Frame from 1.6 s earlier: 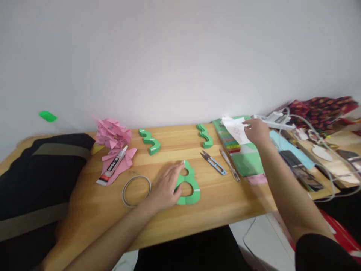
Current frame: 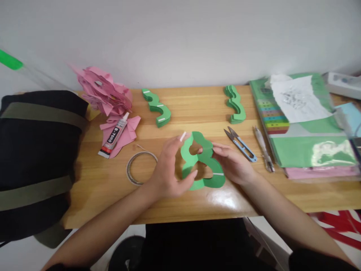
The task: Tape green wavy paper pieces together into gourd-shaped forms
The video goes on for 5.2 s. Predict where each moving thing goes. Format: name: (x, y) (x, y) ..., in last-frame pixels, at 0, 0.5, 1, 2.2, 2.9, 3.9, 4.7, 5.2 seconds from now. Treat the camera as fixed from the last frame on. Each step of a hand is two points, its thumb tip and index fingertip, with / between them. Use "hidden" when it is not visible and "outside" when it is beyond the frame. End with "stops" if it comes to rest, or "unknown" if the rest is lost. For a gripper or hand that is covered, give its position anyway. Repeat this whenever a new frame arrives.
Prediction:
green wavy folded paper piece: (201, 160) (203, 188) (203, 189) (199, 188) (200, 185) (195, 171) (193, 150) (193, 150)
small white tape strip: (183, 136) (193, 139) (196, 142) (195, 142) (193, 140) (176, 125) (199, 145) (198, 144)
left hand: (193, 169)/(184, 135) (197, 168)/(193, 141) (197, 172)/(198, 144) (194, 172)/(196, 145) (197, 169)/(194, 143) (182, 151)/(178, 127) (200, 171)/(200, 145) (199, 172)/(198, 145)
right hand: (211, 149)/(203, 153) (199, 171)/(196, 175) (199, 176)/(196, 180) (196, 173)/(198, 179) (197, 172)/(197, 176) (208, 168)/(204, 159) (207, 164)/(202, 164) (208, 165)/(207, 167)

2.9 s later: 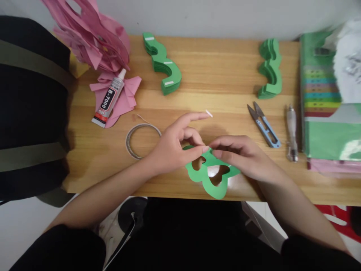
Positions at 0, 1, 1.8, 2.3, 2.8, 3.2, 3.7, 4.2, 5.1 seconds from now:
green wavy folded paper piece: (211, 168) (206, 152) (205, 127) (205, 127) (205, 127) (209, 126) (206, 122) stops
small white tape strip: (209, 114) (189, 88) (214, 121) (213, 120) (213, 121) (216, 127) (220, 128) (216, 122) (223, 124)
left hand: (209, 150)/(210, 118) (194, 126)/(192, 93) (209, 152)/(216, 121) (209, 152)/(213, 122) (208, 152)/(215, 122) (213, 155)/(218, 129) (209, 148)/(226, 128) (208, 147)/(221, 123) (210, 146)/(222, 124)
right hand: (209, 154)/(208, 158) (223, 149)/(218, 138) (220, 144)/(213, 144) (222, 146)/(218, 148) (222, 144)/(220, 147) (233, 140)/(235, 137) (224, 142)/(223, 140) stops

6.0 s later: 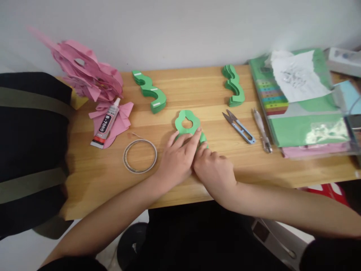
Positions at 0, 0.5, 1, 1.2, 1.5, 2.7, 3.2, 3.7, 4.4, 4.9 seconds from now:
green wavy folded paper piece: (190, 129) (191, 129) (191, 128) (192, 129) (193, 130) (196, 137) (202, 135) (208, 134) (206, 136) (205, 131)
small white tape strip: (199, 129) (199, 130) (199, 131) (199, 131) (199, 129) hidden (194, 112) (206, 124) (203, 128) (213, 147)
left hand: (198, 150)/(204, 129) (199, 152)/(202, 131) (197, 152)/(203, 132) (198, 152)/(205, 131) (196, 153)/(206, 128) (166, 144)/(162, 114) (189, 139)/(199, 110) (205, 154)/(213, 123) (206, 158)/(210, 127) (217, 183)/(218, 147)
right hand: (209, 154)/(205, 147) (221, 156)/(210, 143) (216, 154)/(208, 144) (213, 154)/(207, 146) (213, 155)/(204, 146) (316, 57)/(305, 65) (222, 139)/(210, 129) (224, 145)/(216, 130) (215, 137)/(206, 126) (214, 136)/(207, 127)

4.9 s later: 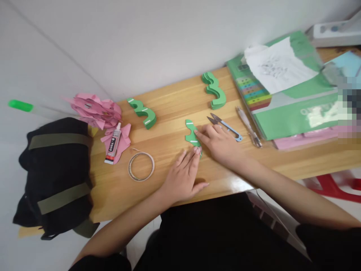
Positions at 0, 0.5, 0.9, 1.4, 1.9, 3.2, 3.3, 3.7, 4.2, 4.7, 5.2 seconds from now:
green wavy folded paper piece: (192, 136) (192, 134) (193, 158) (193, 154) (194, 158) (190, 155) stops
small white tape strip: (199, 151) (200, 150) (177, 142) (179, 139) (173, 127) hidden hidden hidden hidden hidden hidden
left hand: (209, 183)/(201, 150) (211, 194)/(202, 154) (194, 172)/(182, 142) (199, 173)/(183, 139) (185, 150)/(173, 125) (184, 150)/(167, 127) stops
right hand: (202, 139)/(195, 132) (208, 133)/(195, 128) (203, 146)/(196, 139) (195, 172)/(193, 149) (187, 141)/(183, 141) (184, 142)/(180, 141) (184, 142)/(181, 142) (183, 143)/(182, 142) (183, 142)/(181, 142) (182, 140)/(178, 140) (182, 141)/(181, 142)

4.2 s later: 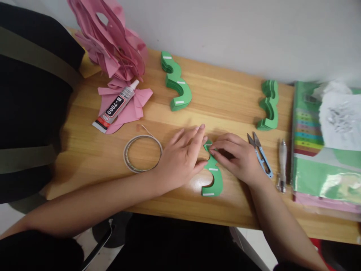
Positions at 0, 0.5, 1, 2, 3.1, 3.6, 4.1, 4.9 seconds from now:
right hand: (212, 151)/(208, 150) (212, 148)/(205, 145) (210, 150)/(209, 150) (208, 147)/(204, 146) (210, 148)/(205, 146) (210, 147)/(206, 147) (206, 146)/(206, 147) (212, 149)/(205, 147)

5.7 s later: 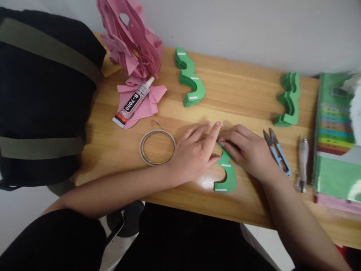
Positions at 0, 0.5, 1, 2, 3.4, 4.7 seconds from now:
right hand: (221, 143)/(217, 143) (222, 141)/(219, 144) (223, 140)/(222, 143) (224, 140)/(219, 143) outside (226, 151)/(226, 135)

